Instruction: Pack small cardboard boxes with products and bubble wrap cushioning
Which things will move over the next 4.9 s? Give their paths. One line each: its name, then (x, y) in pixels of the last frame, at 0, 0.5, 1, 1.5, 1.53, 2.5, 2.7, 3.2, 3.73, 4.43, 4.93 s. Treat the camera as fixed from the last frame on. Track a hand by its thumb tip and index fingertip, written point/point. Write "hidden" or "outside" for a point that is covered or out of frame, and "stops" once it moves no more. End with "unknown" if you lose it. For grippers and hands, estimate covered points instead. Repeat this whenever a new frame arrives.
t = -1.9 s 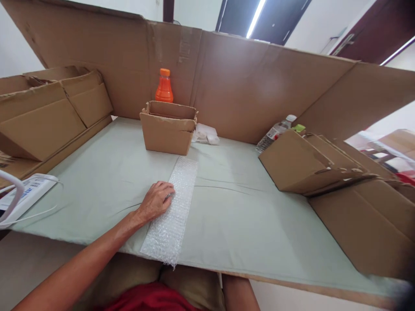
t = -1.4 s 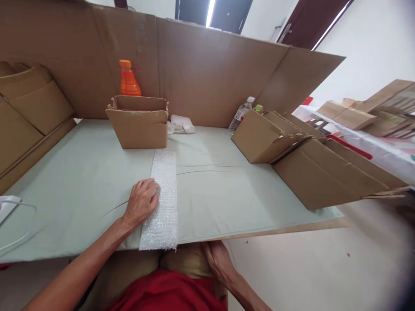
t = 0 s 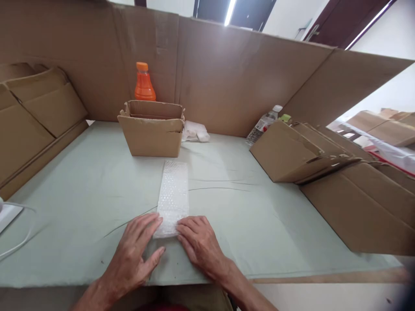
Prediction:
bubble wrap strip: (173, 200) (170, 211) (170, 216) (164, 221) (163, 218) (163, 233) (168, 234) (186, 216) (243, 178) (150, 197) (162, 198)
cardboard box with red snack packets: (153, 130) (153, 130) (153, 130) (153, 130) (153, 130) (153, 130) (153, 130) (161, 130) (152, 175) (131, 183) (153, 187)
left hand: (158, 243)/(163, 221) (157, 235)/(160, 221) (158, 233)/(161, 220) (153, 233)/(156, 221) (153, 230)/(155, 218) (145, 241)/(144, 214) (150, 237)/(157, 211) (148, 130)/(152, 118) (128, 194)/(147, 191) (100, 211)/(112, 204) (120, 212)/(110, 192)
right hand: (180, 237)/(174, 234) (184, 253)/(176, 242) (185, 247)/(179, 233) (180, 249)/(175, 231) (178, 250)/(172, 232) (172, 245)/(171, 233) (174, 250)/(173, 217) (191, 205)/(188, 205) (244, 175)/(246, 162) (152, 194)/(154, 197) (193, 217)/(193, 199)

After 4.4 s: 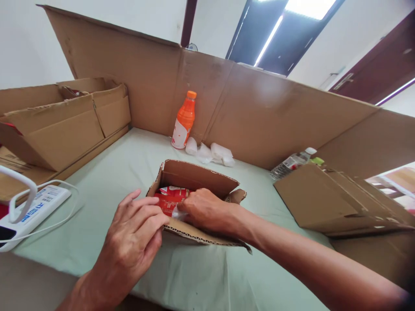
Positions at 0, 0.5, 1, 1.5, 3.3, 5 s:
bubble wrap strip: (180, 213) (191, 216) (191, 216) hidden hidden hidden
cardboard box with red snack packets: (195, 206) (190, 206) (216, 192) (151, 148) (135, 130) (135, 130)
cardboard box with white carton: (314, 200) (314, 200) (314, 200) (314, 200) (324, 212) hidden
left hand: (155, 221)/(170, 219) (155, 221)/(147, 198) (187, 231)/(173, 195) (144, 170)/(116, 150) (190, 239)/(193, 223) unknown
right hand: (188, 212)/(189, 215) (223, 246)/(222, 225) (230, 209)/(230, 201) (162, 173)/(165, 159) (331, 207)/(322, 208) (199, 153)/(195, 151)

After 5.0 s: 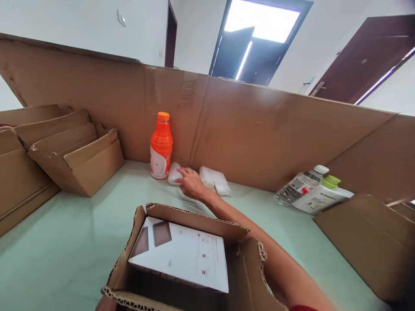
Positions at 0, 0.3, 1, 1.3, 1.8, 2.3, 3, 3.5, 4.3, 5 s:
cardboard box with white carton: hidden (195, 269) (171, 282) (178, 253) (178, 257) stops
bubble wrap strip: (175, 174) (208, 173) (267, 291) (267, 291) (267, 291) outside outside outside outside outside
right hand: (180, 186)/(174, 184) (216, 184)/(214, 175) outside/(235, 303) outside/(228, 265) outside outside outside outside outside outside

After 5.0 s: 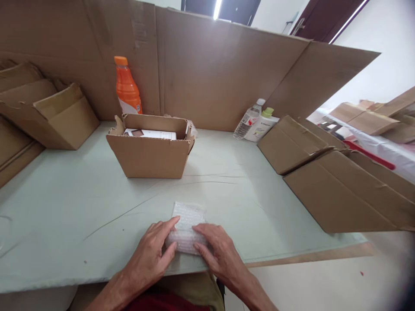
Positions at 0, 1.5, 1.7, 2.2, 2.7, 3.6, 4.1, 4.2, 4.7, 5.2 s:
bubble wrap strip: (187, 228) (210, 160) (191, 126) (183, 139) hidden hidden hidden hidden hidden hidden
left hand: (172, 238)/(180, 218) (144, 185)/(142, 167) (139, 177)/(141, 168) (140, 181)/(145, 175) (136, 182)/(141, 176) (211, 236)/(223, 221) (207, 244)/(218, 223) (204, 242)/(214, 218) (199, 252)/(218, 240) (132, 179)/(118, 159)
right hand: (199, 242)/(193, 230) (218, 155)/(215, 148) (199, 113)/(197, 112) (180, 134)/(181, 134) unknown

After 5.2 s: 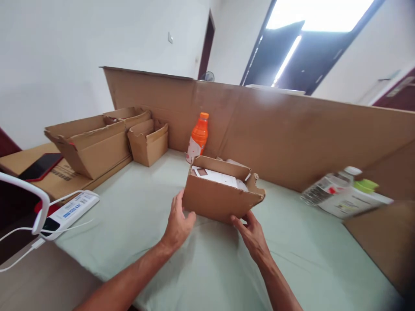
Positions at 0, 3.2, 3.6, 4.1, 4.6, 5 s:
cardboard box with white carton: (220, 192) (124, 166) stops
cardboard box with white carton: hidden outside (232, 214) (226, 215) (218, 192) (212, 193)
left hand: (188, 214)/(184, 192) (185, 254)/(187, 237) (181, 235)/(177, 210) (191, 234)/(186, 217) (194, 206)/(188, 199) (192, 209)/(186, 206)
right hand: (231, 213)/(232, 207) outside (286, 255)/(285, 237) (254, 254)/(251, 243) (260, 210)/(251, 201) (258, 177)/(258, 179)

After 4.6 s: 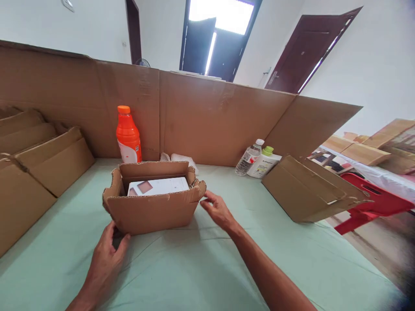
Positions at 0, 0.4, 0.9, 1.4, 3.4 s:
bubble wrap strip: (184, 162) (186, 162) (235, 225) outside outside
left hand: (129, 229)/(123, 220) (129, 232)/(123, 229) (117, 243)/(98, 220) outside/(232, 254) outside
right hand: (201, 200)/(192, 194) (199, 164)/(199, 166) (254, 242)/(254, 247) outside outside

